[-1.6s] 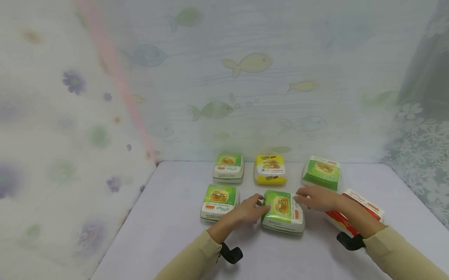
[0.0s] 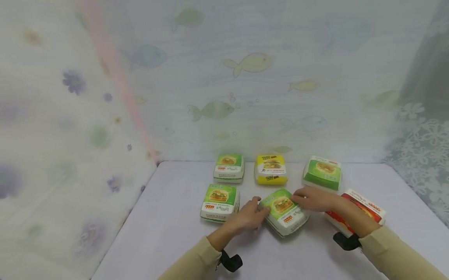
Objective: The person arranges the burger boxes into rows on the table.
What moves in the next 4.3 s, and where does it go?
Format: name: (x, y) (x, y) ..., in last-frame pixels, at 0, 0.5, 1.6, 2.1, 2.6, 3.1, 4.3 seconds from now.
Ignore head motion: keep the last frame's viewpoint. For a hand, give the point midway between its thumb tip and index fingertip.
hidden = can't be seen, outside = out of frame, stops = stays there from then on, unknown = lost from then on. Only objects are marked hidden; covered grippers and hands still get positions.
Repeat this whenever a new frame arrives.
green and white burger box: (284, 212) (284, 211) (275, 209) stops
left hand: (263, 203) (263, 201) (258, 204) (258, 204) (259, 205) (260, 199) (295, 186)
right hand: (290, 201) (293, 205) (285, 208) (285, 209) (289, 207) (296, 203) (329, 182)

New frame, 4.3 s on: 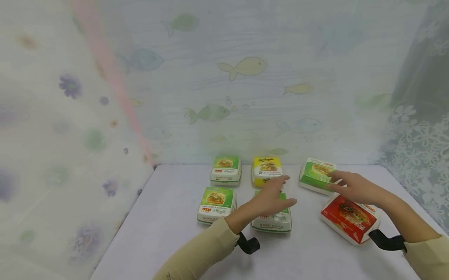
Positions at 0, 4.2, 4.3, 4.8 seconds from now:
left hand: (291, 187) (302, 178) (302, 177) (305, 182)
right hand: (324, 184) (334, 177) (333, 174) (330, 173)

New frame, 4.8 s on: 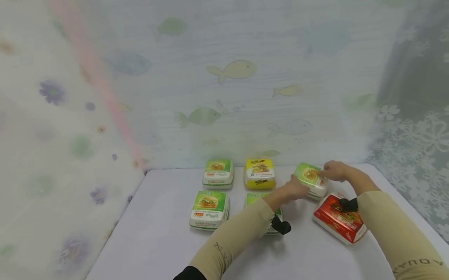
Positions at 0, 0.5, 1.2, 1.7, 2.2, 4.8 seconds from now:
green and white burger box: (311, 180) (311, 181) (308, 181) (307, 180) (304, 172) (304, 171)
left hand: (297, 182) (293, 179) (293, 179) (292, 178) (290, 172) (325, 211)
right hand: (320, 172) (319, 176) (317, 187) (317, 188) (314, 180) (343, 201)

